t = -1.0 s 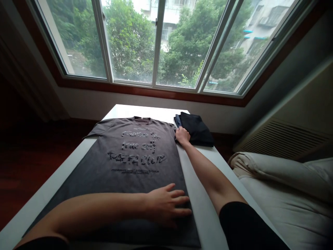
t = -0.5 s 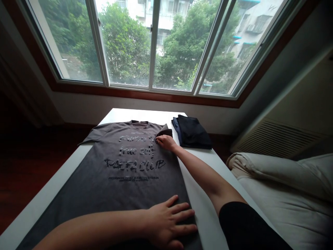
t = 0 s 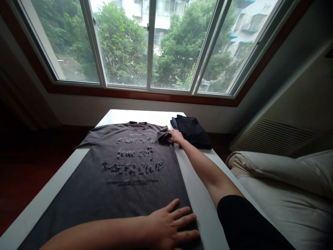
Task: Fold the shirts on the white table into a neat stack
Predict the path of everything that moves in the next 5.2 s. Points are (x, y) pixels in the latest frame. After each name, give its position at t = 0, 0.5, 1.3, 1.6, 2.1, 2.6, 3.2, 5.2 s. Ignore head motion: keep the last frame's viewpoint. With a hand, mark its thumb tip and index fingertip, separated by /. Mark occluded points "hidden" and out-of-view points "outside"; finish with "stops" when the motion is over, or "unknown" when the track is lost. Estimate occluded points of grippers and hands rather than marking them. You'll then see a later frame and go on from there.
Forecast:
left hand: outside/(200, 234) outside/(201, 234) outside/(201, 233) outside/(203, 242) outside/(202, 241) outside/(203, 241) (188, 249)/(204, 239) (88, 118)/(89, 119)
right hand: (172, 136)/(169, 131) (178, 130)/(179, 130) (176, 129)/(176, 132) unknown

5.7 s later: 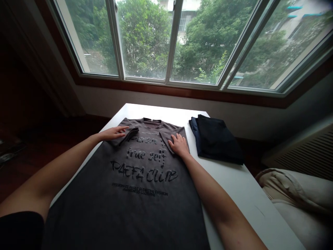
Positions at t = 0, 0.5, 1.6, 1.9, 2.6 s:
dark gray printed T-shirt: (136, 181) (139, 180) (137, 182) (131, 184) (117, 185)
left hand: (125, 134)/(128, 128) (130, 129)/(124, 125) outside outside outside
right hand: (168, 141)/(172, 136) (168, 141)/(172, 136) (180, 129)/(184, 121) (173, 122)/(176, 116) (149, 122)/(149, 119)

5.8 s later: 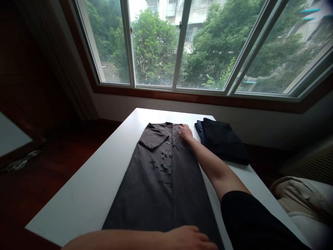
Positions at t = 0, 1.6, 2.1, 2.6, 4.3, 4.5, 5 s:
dark gray printed T-shirt: (165, 181) (156, 180) (174, 189) (177, 186) (171, 167) stops
left hand: outside (135, 233)/(146, 216) outside (185, 242)/(193, 231) (174, 210)/(172, 204) (172, 207)/(169, 201) (172, 205)/(169, 199)
right hand: (178, 131)/(178, 128) (150, 123)/(150, 122) unknown

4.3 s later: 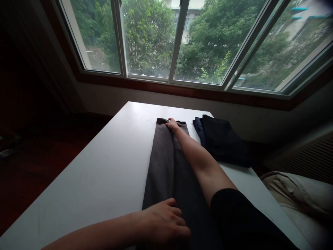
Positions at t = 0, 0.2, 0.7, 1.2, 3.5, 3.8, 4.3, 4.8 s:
dark gray printed T-shirt: (172, 177) (172, 178) (174, 179) (172, 180) (173, 184) stops
left hand: (179, 244)/(177, 237) (175, 240)/(172, 233) (177, 239)/(172, 230) outside/(181, 233) unknown
right hand: (166, 123)/(168, 118) (165, 123)/(167, 117) (163, 128)/(162, 121) (165, 125)/(161, 124) (154, 137)/(153, 132) (153, 165)/(150, 150) (153, 135)/(155, 128) (156, 126)/(158, 122)

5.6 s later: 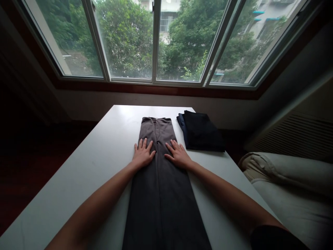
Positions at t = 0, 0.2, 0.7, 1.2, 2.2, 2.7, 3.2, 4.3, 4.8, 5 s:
dark gray printed T-shirt: (159, 181) (159, 181) (159, 181) (159, 181) (157, 180) outside (166, 195) (159, 178) stops
left hand: (155, 151)/(151, 141) (155, 147)/(152, 138) (153, 164)/(156, 154) outside/(156, 242) (125, 242)/(141, 242) unknown
right hand: (165, 154)/(166, 142) (163, 151)/(165, 140) (163, 166)/(160, 152) (198, 228)/(183, 207) outside/(180, 234) unknown

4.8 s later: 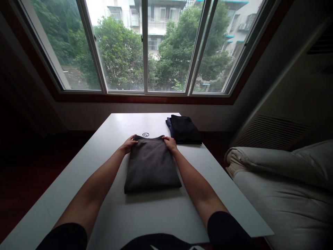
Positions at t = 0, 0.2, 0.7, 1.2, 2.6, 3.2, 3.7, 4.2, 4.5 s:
left hand: (140, 141)/(137, 135) (138, 141)/(134, 135) (135, 141)/(132, 136) (135, 140)/(133, 135) (150, 155)/(149, 147) (152, 182)/(154, 165) (129, 192)/(145, 182) (136, 186)/(147, 180) (133, 179)/(139, 177)
right hand: (165, 140)/(162, 138) (166, 139)/(163, 138) (164, 141)/(163, 137) (166, 139)/(163, 137) (156, 153)/(159, 145) (160, 174)/(160, 160) (172, 187)/(165, 183) (172, 179)/(166, 176) (173, 177)/(168, 174)

